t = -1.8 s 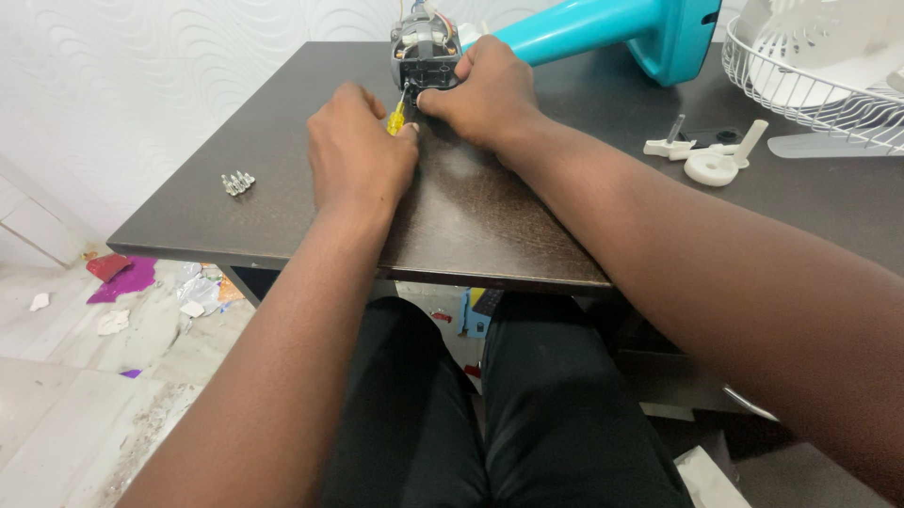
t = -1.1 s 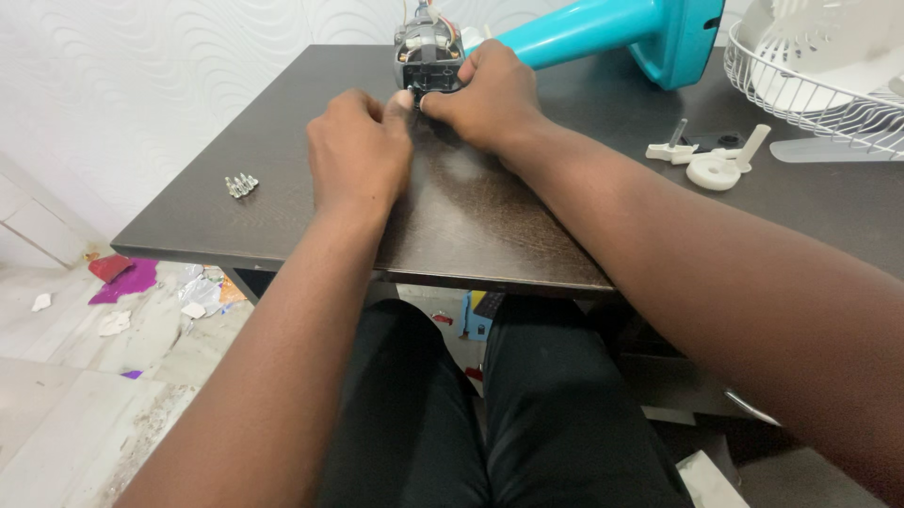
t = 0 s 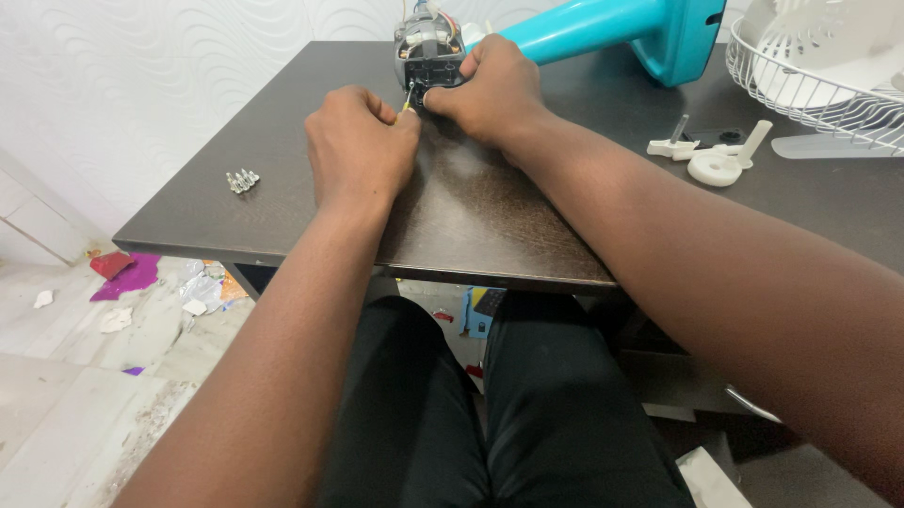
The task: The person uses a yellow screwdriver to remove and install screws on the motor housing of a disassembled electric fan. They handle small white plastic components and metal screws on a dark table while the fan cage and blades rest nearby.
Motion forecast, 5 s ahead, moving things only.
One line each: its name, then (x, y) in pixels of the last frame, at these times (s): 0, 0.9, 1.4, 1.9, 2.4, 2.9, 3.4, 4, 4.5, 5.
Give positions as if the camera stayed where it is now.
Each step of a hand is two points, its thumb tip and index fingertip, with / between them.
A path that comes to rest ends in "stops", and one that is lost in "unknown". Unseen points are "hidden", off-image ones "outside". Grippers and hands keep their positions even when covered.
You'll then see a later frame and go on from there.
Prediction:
left hand: (407, 116)/(390, 127) (412, 112)/(389, 123) (393, 99)/(394, 138) (407, 114)/(391, 129) (413, 119)/(384, 121) (398, 101)/(392, 130) (409, 114)/(390, 130) (407, 114)/(391, 132) (412, 117)/(388, 120) (414, 113)/(379, 106)

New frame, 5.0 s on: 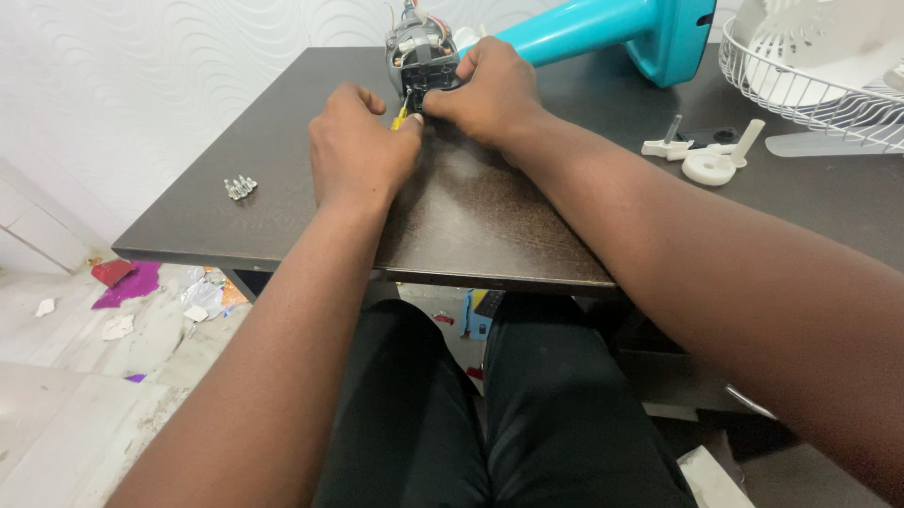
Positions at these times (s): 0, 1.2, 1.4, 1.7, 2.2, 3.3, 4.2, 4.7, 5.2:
left hand: (410, 116)/(375, 110) (411, 119)/(391, 126) (411, 117)/(394, 125) (413, 122)/(393, 129) (415, 127)/(396, 128) (400, 101)/(380, 109) (409, 122)/(388, 121) (393, 104)/(385, 113) (398, 94)/(384, 111)

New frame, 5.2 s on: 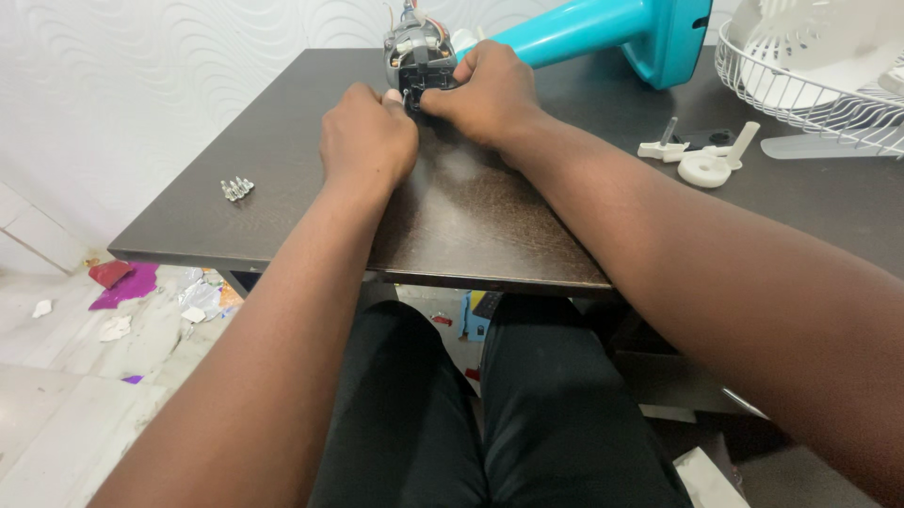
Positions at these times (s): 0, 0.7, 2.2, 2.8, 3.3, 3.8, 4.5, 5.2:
yellow screwdriver: (400, 103) (403, 104) (402, 108) (403, 109) (395, 115) (400, 105) (403, 106) (371, 88)
left hand: (396, 93)/(382, 110) (395, 113)/(390, 128) (402, 115)/(388, 123) (403, 122)/(392, 127) (400, 117)/(384, 116) (394, 110)/(387, 118) (409, 115)/(394, 131) (373, 93)/(354, 86)

